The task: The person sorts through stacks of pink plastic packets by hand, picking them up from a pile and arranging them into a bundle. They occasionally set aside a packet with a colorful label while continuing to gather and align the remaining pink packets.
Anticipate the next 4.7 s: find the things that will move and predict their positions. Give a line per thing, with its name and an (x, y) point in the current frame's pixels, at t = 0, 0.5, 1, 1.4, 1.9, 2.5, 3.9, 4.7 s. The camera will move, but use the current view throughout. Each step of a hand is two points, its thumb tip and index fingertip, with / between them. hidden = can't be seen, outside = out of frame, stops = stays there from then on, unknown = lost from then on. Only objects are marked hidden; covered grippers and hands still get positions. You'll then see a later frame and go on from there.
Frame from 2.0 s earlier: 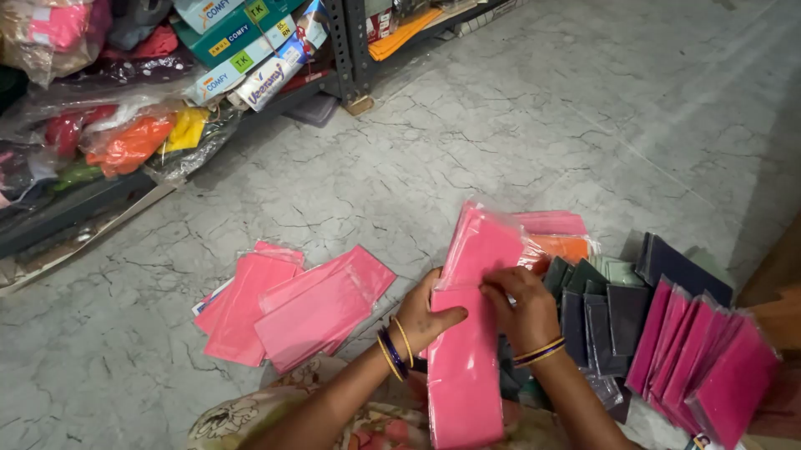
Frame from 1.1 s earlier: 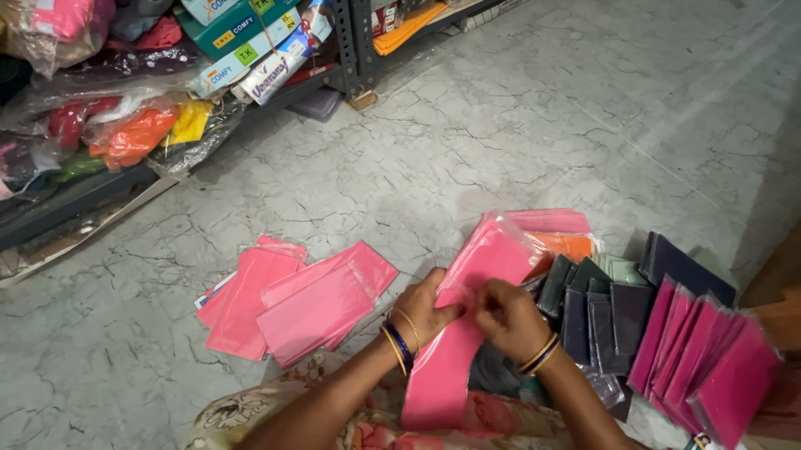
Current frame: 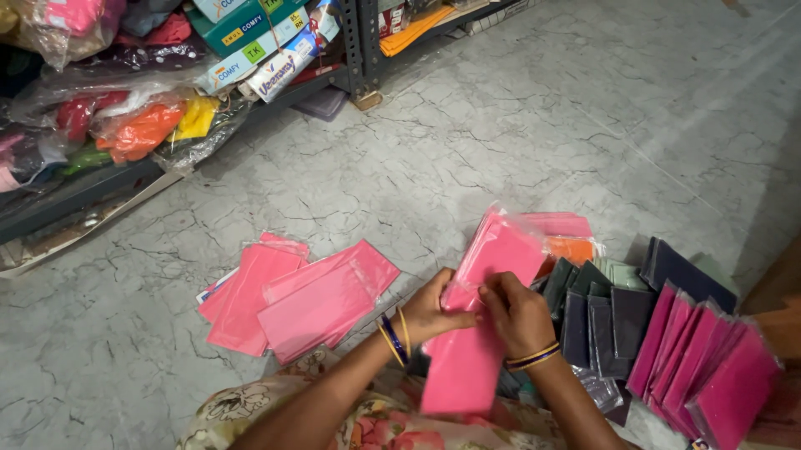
bundle of pink plastic packets: (491, 265) (467, 289) (470, 286) (465, 282) (456, 280) (461, 280) (469, 286) (471, 281)
pink plastic packet: (466, 350) (462, 377) (480, 366) (481, 362) (478, 373) (479, 370) (484, 372) (482, 363)
left hand: (478, 319)/(467, 276) (459, 282)/(465, 279) (455, 274)/(462, 274) (452, 269)/(460, 266) (439, 262)/(445, 262) (445, 264)/(452, 259) (460, 303)/(469, 278) (451, 311)/(480, 266)
right hand: (484, 288)/(490, 285) (460, 314)/(463, 305) (482, 294)/(490, 293) (484, 295)/(492, 295) (478, 310)/(484, 305) (482, 307)/(493, 304) (493, 307)/(500, 305) (493, 303)/(503, 303)

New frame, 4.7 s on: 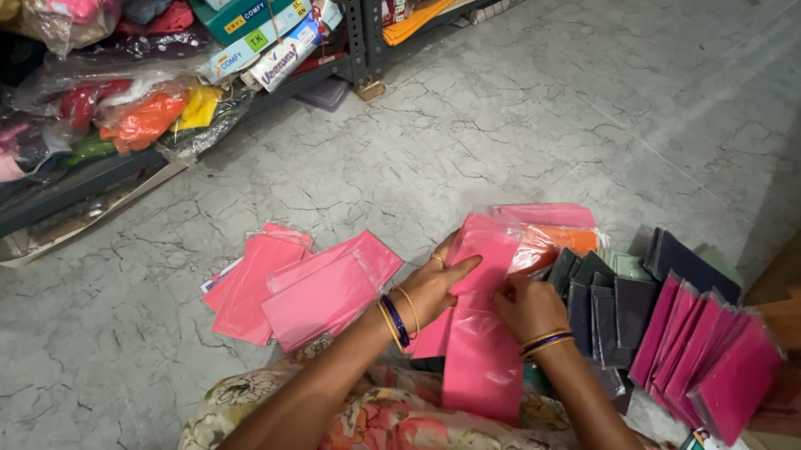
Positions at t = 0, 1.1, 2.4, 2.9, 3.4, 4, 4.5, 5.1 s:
bundle of pink plastic packets: (473, 273) (479, 313) (440, 302) (433, 280) (426, 268) (420, 268) (423, 262) (445, 289)
pink plastic packet: (484, 354) (490, 334) (429, 308) hidden hidden hidden hidden hidden
left hand: (453, 303)/(482, 257) (478, 337)/(483, 242) (424, 244)/(431, 229) (408, 230)/(412, 216) (392, 222)/(386, 207) (374, 201)/(380, 184) (378, 202)/(407, 200) (394, 216)/(439, 227)
right hand: (495, 295)/(505, 294) (521, 264)/(531, 265) (494, 284)/(494, 279) (488, 284)/(484, 284) (460, 363)/(473, 262) (455, 355)/(467, 266) (470, 319)/(473, 268) (496, 275)/(491, 271)

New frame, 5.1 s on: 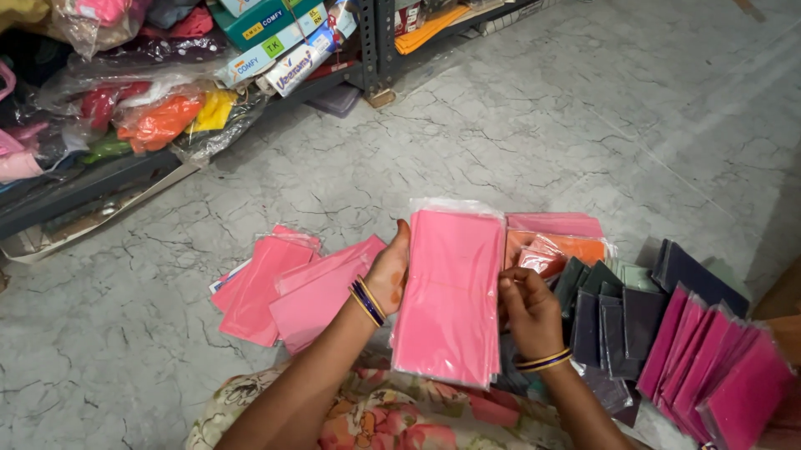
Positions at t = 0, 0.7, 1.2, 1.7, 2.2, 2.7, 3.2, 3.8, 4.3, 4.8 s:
bundle of pink plastic packets: (451, 294) (449, 302) (450, 304) (427, 258) (424, 251) (432, 248) (441, 259) (467, 249) (436, 271) (416, 268)
left hand: (402, 220)/(446, 232) (412, 226)/(448, 240) (413, 232)/(447, 247) (368, 204)/(409, 207) (360, 201)/(407, 201) (374, 203)/(422, 205) (416, 224)/(406, 212) (456, 237)/(430, 196) (403, 208)/(396, 193) (372, 202)/(387, 201)
right hand: (503, 281)/(497, 277) (506, 287)/(501, 274) (504, 283)/(498, 278) (470, 330)/(477, 265) (473, 314)/(479, 263) (475, 314)/(486, 264) (445, 342)/(469, 275) (442, 321)/(451, 293) (430, 350)/(438, 305) (467, 326)/(461, 297)

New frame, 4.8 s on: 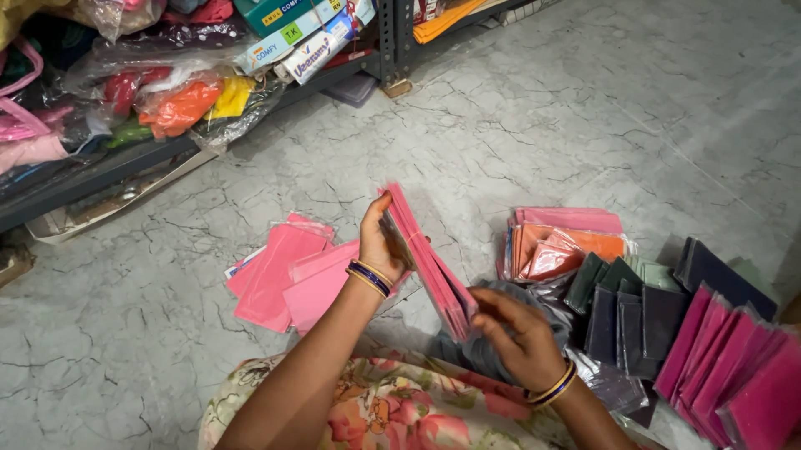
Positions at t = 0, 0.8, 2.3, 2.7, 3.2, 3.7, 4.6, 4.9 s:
left hand: (384, 195)/(399, 194) (386, 196)/(414, 202) (392, 196)/(419, 200) (390, 195)/(420, 198) (388, 197)/(416, 199) (391, 196)/(412, 203) (384, 195)/(417, 209) (387, 196)/(420, 211)
right hand: (478, 320)/(473, 292) (465, 330)/(473, 307) (495, 313)/(484, 302) (464, 335)/(471, 302) (463, 335)/(471, 304) (478, 320)/(480, 309) (455, 344)/(453, 301) (464, 337)/(460, 298)

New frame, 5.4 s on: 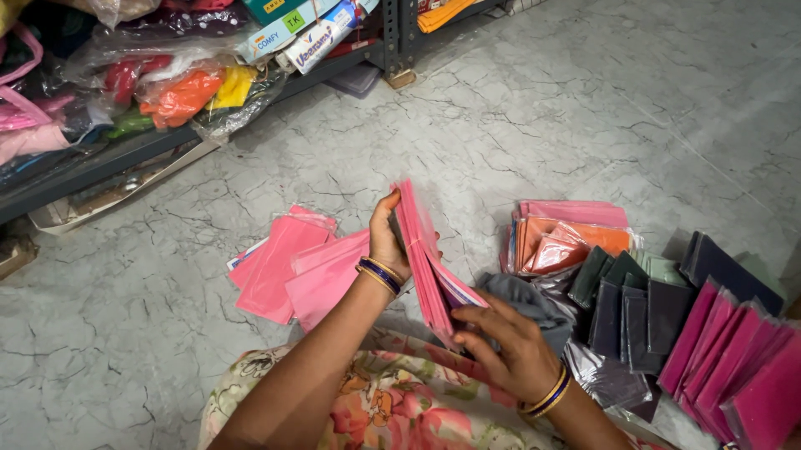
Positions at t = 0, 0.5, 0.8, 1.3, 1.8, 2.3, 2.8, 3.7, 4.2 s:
bundle of pink plastic packets: (428, 262) (428, 259) (424, 256) (424, 258) (432, 259) (439, 262) (436, 259) (484, 241) (484, 244)
left hand: (392, 190)/(426, 206) (390, 190)/(414, 203) (384, 191)/(402, 197) (386, 191)/(406, 198) (395, 181)/(420, 185) (416, 192)/(421, 188) (403, 195)/(414, 188) (450, 217)/(474, 223) (446, 226)/(469, 232)
right hand: (463, 337)/(461, 314) (470, 322)/(472, 314) (472, 323)/(467, 300) (463, 330)/(453, 290) (450, 343)/(457, 286) (455, 346)/(457, 292) (462, 336)/(456, 296) (496, 293)/(487, 273) (499, 277)/(504, 264)

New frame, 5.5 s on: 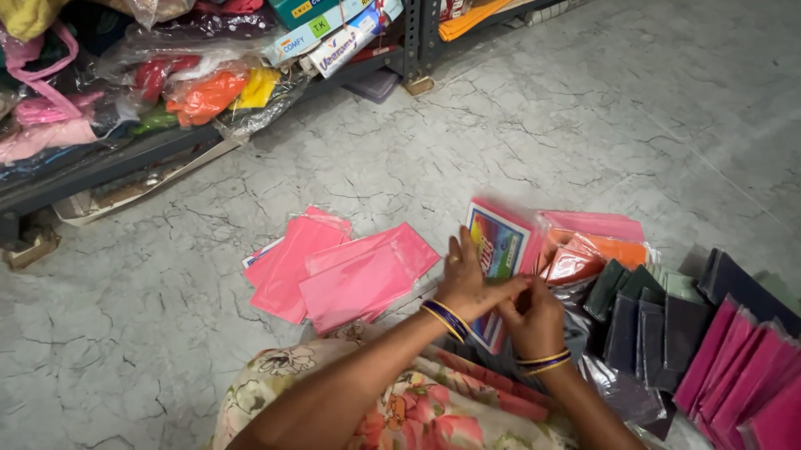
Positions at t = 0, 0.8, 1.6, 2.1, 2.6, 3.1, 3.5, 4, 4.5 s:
bundle of pink plastic packets: (497, 265) (445, 137) (466, 166) (459, 200) (461, 256) (460, 247) (487, 242) (507, 256) (517, 269)
pink plastic packet: (357, 288) (357, 288) (448, 275) (640, 319) (588, 339) (583, 325) (579, 327) (590, 333) (559, 353)
left hand: (525, 285)/(455, 229) (425, 149)/(428, 156) (447, 148)/(432, 142) (441, 173)/(436, 177) (447, 225)/(449, 222) (447, 229)/(449, 228) (492, 279)/(486, 242) (495, 301)/(499, 261) (497, 305)/(499, 267)
right hand: (503, 296)/(516, 287) (500, 298)/(503, 283) (481, 285)/(484, 285) (691, 299)/(673, 294) (598, 308)/(581, 298) (536, 290)/(535, 306) (533, 290)/(527, 294) (523, 299)/(523, 286) (518, 312)/(524, 308)

